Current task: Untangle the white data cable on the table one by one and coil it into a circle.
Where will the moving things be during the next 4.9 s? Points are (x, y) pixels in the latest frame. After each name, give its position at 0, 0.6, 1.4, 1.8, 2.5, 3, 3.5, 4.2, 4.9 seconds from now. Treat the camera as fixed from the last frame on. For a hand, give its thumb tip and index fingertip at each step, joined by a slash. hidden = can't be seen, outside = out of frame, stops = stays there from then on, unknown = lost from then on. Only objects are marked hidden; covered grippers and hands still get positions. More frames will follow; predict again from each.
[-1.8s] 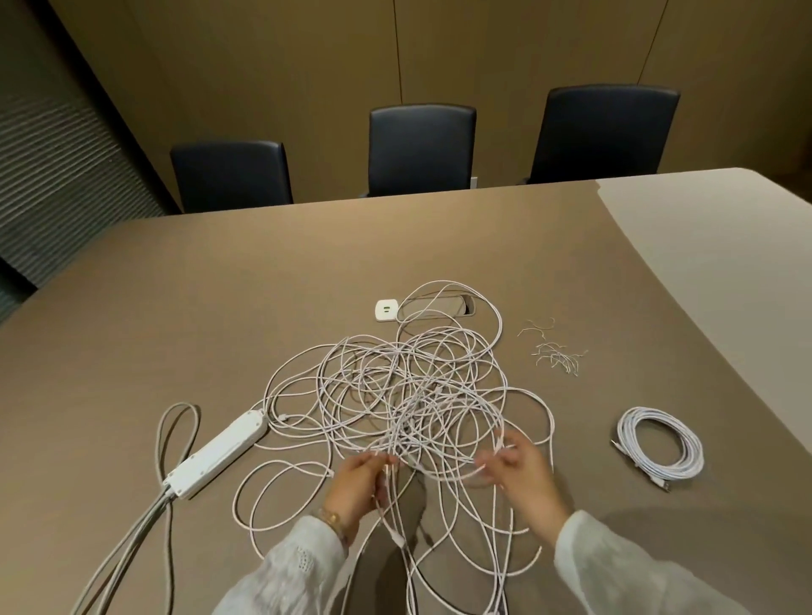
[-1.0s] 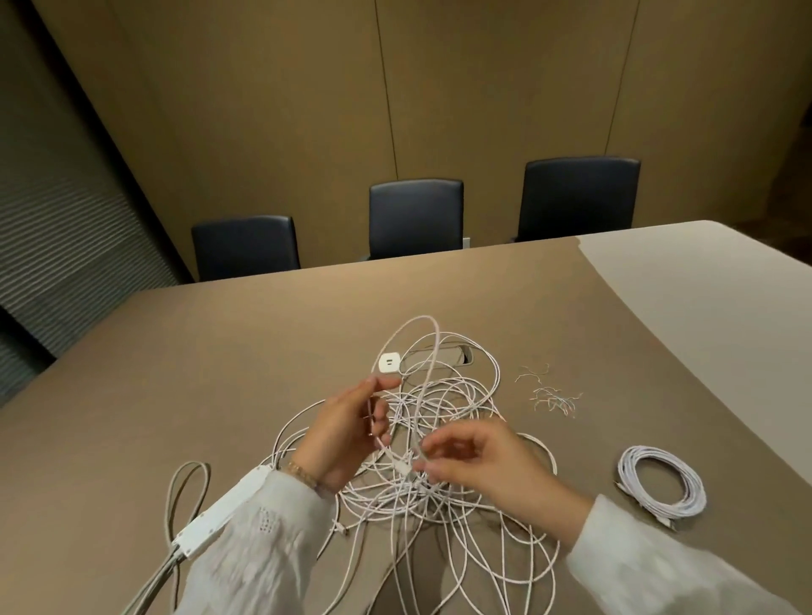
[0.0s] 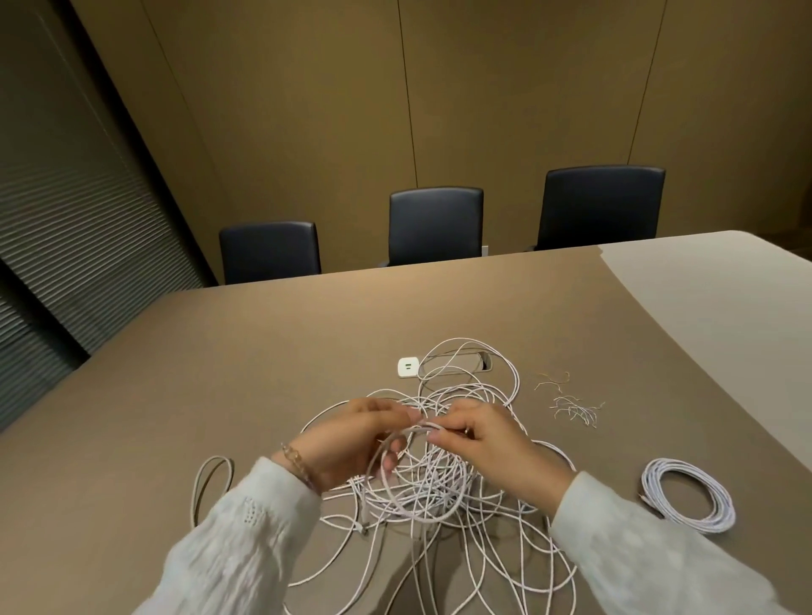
white data cable: (421, 463) (409, 434) (368, 375) (379, 369) (391, 400) (395, 406) (304, 343) (350, 379) (350, 369)
left hand: (421, 417)/(428, 426) (383, 391)/(380, 413) (332, 333)/(334, 367) (378, 365)/(360, 400) (370, 387)/(377, 410) (375, 363)/(379, 385) (245, 305)/(246, 326) (350, 342)/(353, 374) (325, 313)/(302, 340)
right hand: (426, 432)/(415, 423) (427, 418)/(423, 446) (374, 434)/(367, 426) (386, 397)/(386, 394) (417, 363)/(416, 381) (403, 388)/(401, 372) (440, 433)/(435, 456) (355, 366)/(356, 376) (426, 398)/(398, 376)

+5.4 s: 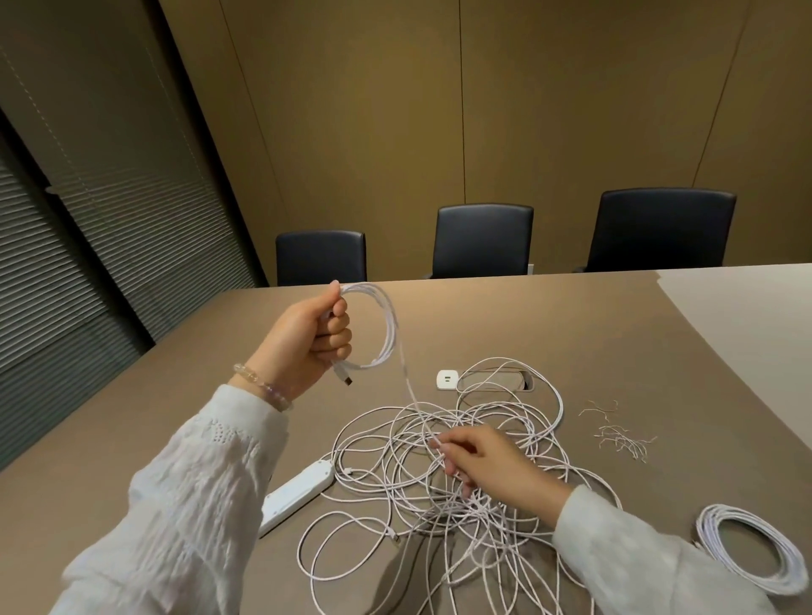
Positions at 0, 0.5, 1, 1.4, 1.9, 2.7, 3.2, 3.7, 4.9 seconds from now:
white data cable: (374, 330) (407, 408) (407, 403) (387, 334) (410, 361) (361, 310) (401, 387) (439, 422) (463, 393)
left hand: (340, 285)/(340, 317) (415, 363)/(417, 387) (400, 340)/(370, 366) (348, 280)/(337, 316) (407, 324)/(399, 368) (329, 252)/(320, 295) (407, 339)/(399, 380) (454, 387)/(439, 417) (391, 391)/(392, 392)
right hand: (443, 446)/(431, 454) (401, 386)/(404, 386) (460, 379)/(461, 392) (458, 452)/(455, 447) (464, 418)/(454, 410) (500, 451)/(512, 436) (493, 375)/(479, 354) (444, 423)/(466, 386) (477, 355)/(474, 353)

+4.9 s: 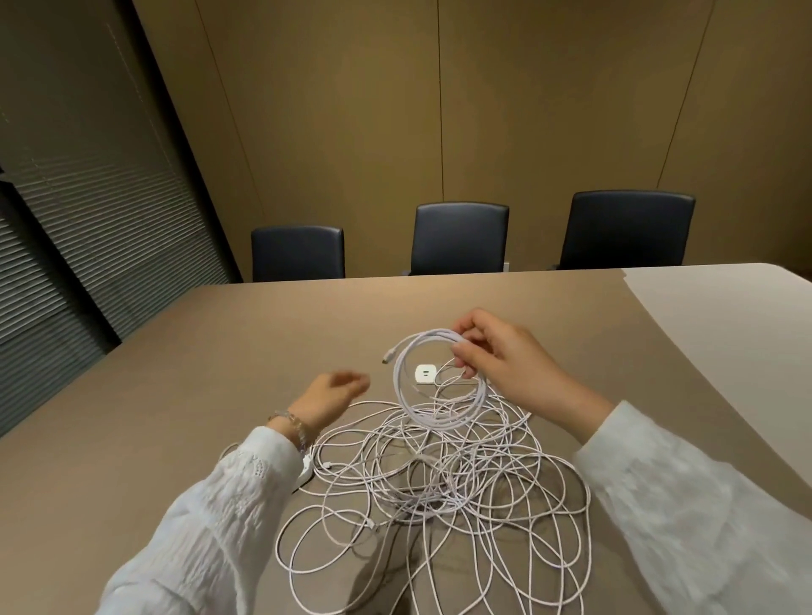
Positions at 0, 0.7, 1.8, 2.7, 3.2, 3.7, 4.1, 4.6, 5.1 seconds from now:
white data cable: (440, 380) (413, 349) (403, 363) (408, 369) (408, 369) (316, 320) (346, 332) (414, 399) (369, 343)
left hand: (370, 382)/(371, 383) (403, 289)/(372, 317) (390, 317)/(383, 348) (389, 334)/(367, 350) (384, 319)/(371, 343) (269, 285)/(270, 303) (322, 291)/(325, 318) (401, 346)/(393, 366) (334, 298)/(315, 321)
right hand: (454, 343)/(451, 341) (438, 375)/(436, 380) (395, 389)/(393, 383) (445, 339)/(445, 308) (448, 353)/(441, 336) (490, 394)/(494, 407) (406, 395)/(410, 402) (424, 324)/(429, 331) (463, 386)/(471, 404)

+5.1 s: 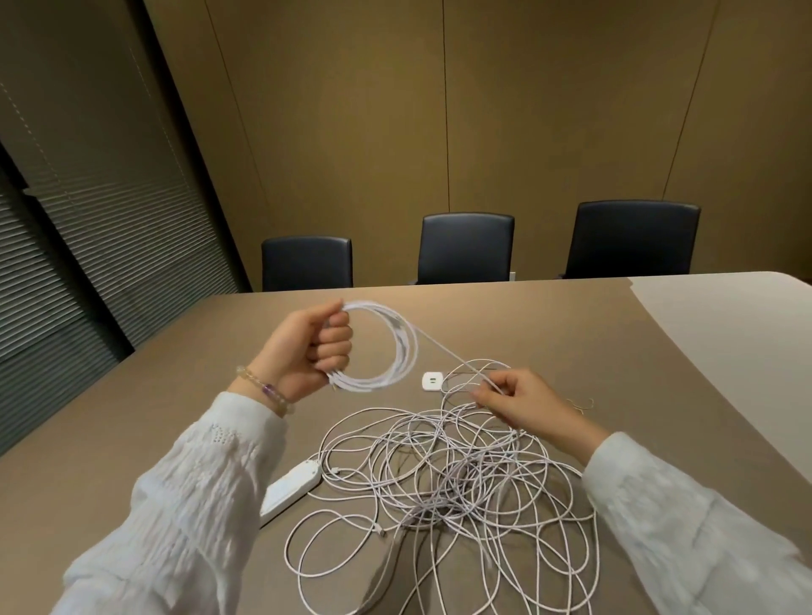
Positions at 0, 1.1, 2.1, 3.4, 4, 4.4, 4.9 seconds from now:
white data cable: (378, 346) (424, 409) (332, 337) (366, 329) (358, 336) (405, 389) (416, 389)
left hand: (345, 303)/(327, 324) (415, 358)/(405, 384) (292, 297)/(304, 324) (323, 288)/(312, 315) (326, 288)/(344, 327) (418, 339)/(407, 371) (421, 329)/(426, 362)
right hand: (469, 389)/(477, 406) (418, 354)/(424, 356) (459, 422)/(465, 427) (464, 399)/(458, 424) (428, 407)/(423, 413) (425, 356)/(427, 354) (433, 358)/(426, 352)

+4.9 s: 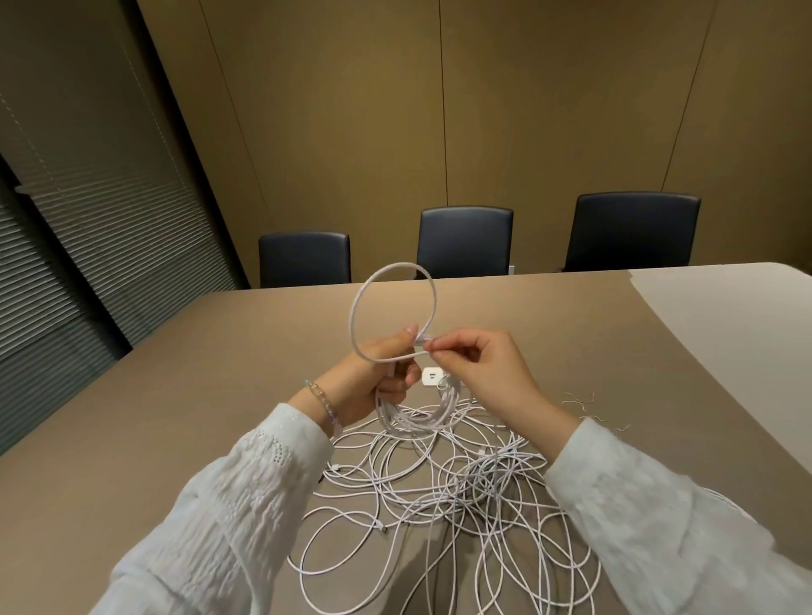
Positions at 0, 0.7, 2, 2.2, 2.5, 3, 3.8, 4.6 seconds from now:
white data cable: (416, 387) (425, 386) (381, 352) (406, 405) (397, 421) (329, 319) (419, 408) (355, 317)
left hand: (420, 326)/(426, 359) (417, 318)/(415, 347) (378, 306)/(384, 330) (411, 350)/(413, 366) (416, 348)/(392, 380) (285, 276)/(288, 304) (427, 355)/(420, 378) (307, 273)/(311, 296)
right hand: (433, 355)/(425, 349) (423, 372)/(433, 315) (392, 363)/(398, 363) (393, 358)/(400, 354) (423, 349)/(445, 358) (488, 396)/(497, 398) (405, 363)/(424, 352) (502, 379)/(507, 375)

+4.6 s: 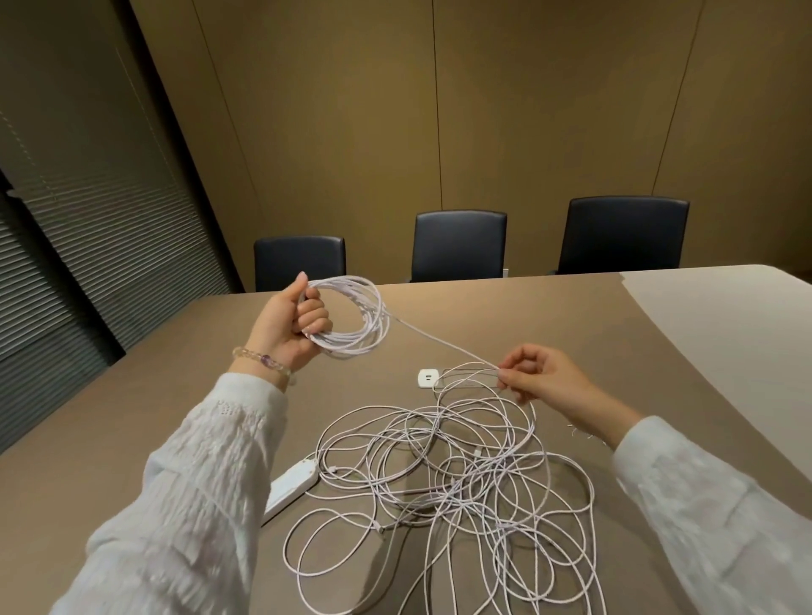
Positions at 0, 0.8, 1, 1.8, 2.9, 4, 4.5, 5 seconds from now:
white data cable: (353, 317) (386, 336) (411, 378) (333, 305) (418, 414) (405, 346) (369, 348) (417, 394)
left hand: (305, 274)/(309, 296) (383, 283)/(391, 319) (411, 309)/(420, 343) (286, 261)/(280, 290) (426, 359)/(412, 373) (373, 292)/(357, 327) (342, 299)/(324, 332) (427, 331)/(418, 366)
right hand: (498, 377)/(503, 373) (393, 349)/(401, 362) (398, 326)/(407, 342) (506, 359)/(515, 358) (416, 349)/(439, 348) (427, 449)/(420, 434) (473, 368)/(458, 373) (425, 354)/(440, 353)

